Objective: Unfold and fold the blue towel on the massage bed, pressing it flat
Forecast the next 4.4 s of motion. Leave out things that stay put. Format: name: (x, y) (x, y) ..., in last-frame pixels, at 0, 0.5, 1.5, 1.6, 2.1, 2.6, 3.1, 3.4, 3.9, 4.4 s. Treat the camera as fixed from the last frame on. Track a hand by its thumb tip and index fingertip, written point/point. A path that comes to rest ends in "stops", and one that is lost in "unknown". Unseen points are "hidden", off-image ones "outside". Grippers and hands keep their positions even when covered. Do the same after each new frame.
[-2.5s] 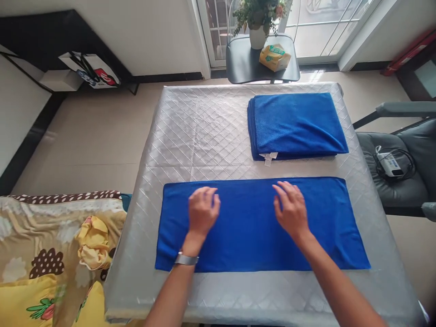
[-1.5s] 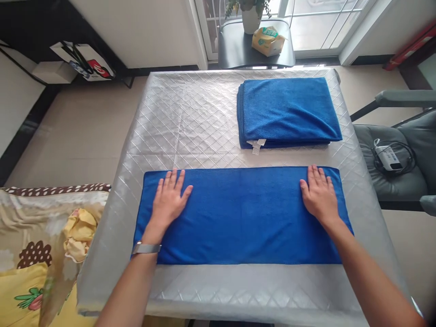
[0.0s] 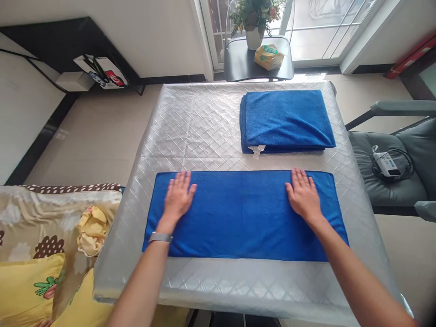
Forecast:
left hand: (194, 186)/(188, 172) (165, 186)/(157, 173) (163, 228)/(155, 211) (163, 230)/(152, 213) (220, 234)/(213, 216) (156, 241)/(140, 228) (153, 244)/(142, 230) (177, 236)/(165, 218) (201, 232)/(190, 215) (167, 236)/(152, 222)
right hand: (288, 184)/(293, 169) (314, 185)/(323, 171) (325, 219)/(337, 203) (320, 223)/(334, 206) (249, 231)/(252, 213) (327, 235)/(337, 218) (326, 236)/(337, 218) (295, 238)/(302, 217) (253, 229)/(257, 210) (321, 233)/(334, 216)

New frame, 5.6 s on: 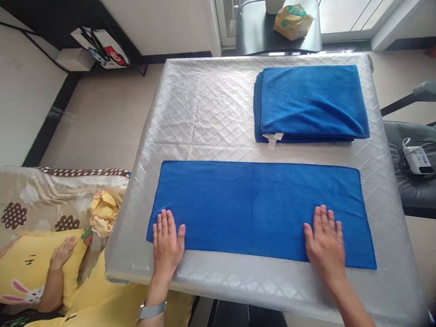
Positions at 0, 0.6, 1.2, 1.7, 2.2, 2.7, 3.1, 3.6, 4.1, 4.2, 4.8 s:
left hand: (184, 226)/(169, 210) (178, 225)/(163, 210) (178, 225)/(163, 210) (245, 211)/(237, 187) (233, 181)/(223, 161) (187, 170)/(178, 154) stops
right hand: (307, 226)/(319, 207) (286, 222)/(296, 202) (271, 182)/(276, 164) (332, 182)/(341, 165) (331, 183)/(340, 166) (332, 182)/(340, 166) (297, 181)/(308, 162) (274, 182)/(279, 164) (338, 180)/(345, 166) (337, 181)/(346, 166) (326, 183)/(339, 164)

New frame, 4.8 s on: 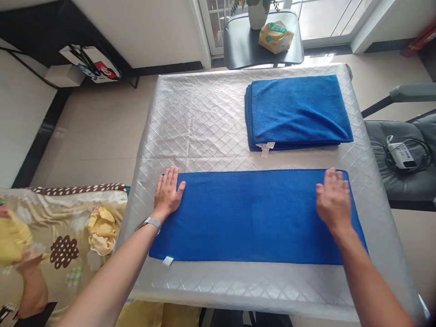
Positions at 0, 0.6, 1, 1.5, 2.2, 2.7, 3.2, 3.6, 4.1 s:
left hand: (183, 183)/(177, 168) (183, 182)/(177, 168) (182, 182)/(177, 167) (182, 182)/(176, 168) (182, 182)/(177, 167) (182, 182)/(177, 167) (181, 182)/(177, 167) (231, 230)/(228, 211) (201, 236)/(187, 220)
right hand: (317, 187)/(327, 168) (288, 190)/(292, 172) (335, 183)/(343, 169) (247, 214)/(254, 197) (346, 216)/(365, 199) (251, 234)/(258, 217) (336, 238)/(350, 222) stops

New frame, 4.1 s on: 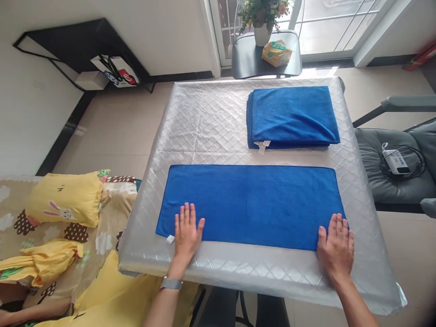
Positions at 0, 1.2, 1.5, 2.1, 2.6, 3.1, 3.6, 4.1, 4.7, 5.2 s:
left hand: (201, 219)/(190, 204) (221, 217)/(210, 199) (178, 216)/(165, 204) (242, 217)/(233, 193) (187, 204)/(178, 189) (242, 211)/(237, 192) (187, 204)/(177, 190) (220, 197)/(212, 178) (207, 179)/(197, 165) (185, 174)/(174, 163)
right hand: (322, 229)/(336, 214) (280, 215)/(288, 197) (326, 221)/(337, 206) (260, 212)/(263, 194) (292, 211)/(300, 194) (269, 208)/(272, 190) (294, 206)/(303, 189) (273, 195)/(278, 176) (290, 182)/(296, 168) (319, 181)/(328, 170)

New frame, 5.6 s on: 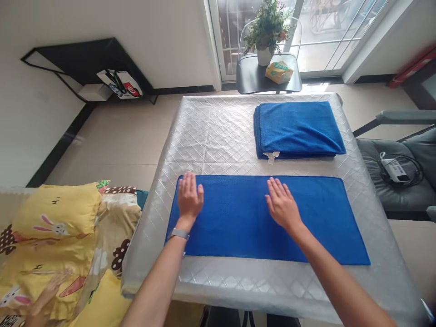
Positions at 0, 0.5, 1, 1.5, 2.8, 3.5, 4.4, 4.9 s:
left hand: (203, 186)/(195, 173) (253, 194)/(245, 177) (196, 185)/(188, 173) (197, 182)/(187, 170) (194, 183)/(187, 172) (250, 216)/(242, 194) (258, 237)/(250, 213) (191, 232)/(179, 217)
right hand: (268, 196)/(268, 180) (270, 191)/(271, 177) (328, 188)/(334, 177) (321, 189)/(328, 173) (329, 189)/(335, 176) (268, 212)/(273, 194) (253, 230)/(257, 210) (331, 237)/(343, 220)

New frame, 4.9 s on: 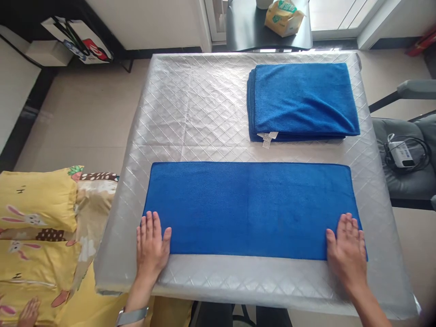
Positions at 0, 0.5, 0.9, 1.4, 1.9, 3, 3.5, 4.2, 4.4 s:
left hand: (170, 229)/(155, 212) (194, 233)/(178, 214) (234, 234)/(223, 212) (174, 231)/(159, 214) unknown
right hand: (329, 232)/(345, 214) (312, 237)/(326, 218) (258, 233)/(260, 213) (332, 239)/(343, 219) (336, 240)/(346, 220) (308, 224)/(319, 205) (333, 227)/(347, 209) (247, 224)/(249, 204) (285, 222)/(294, 203)

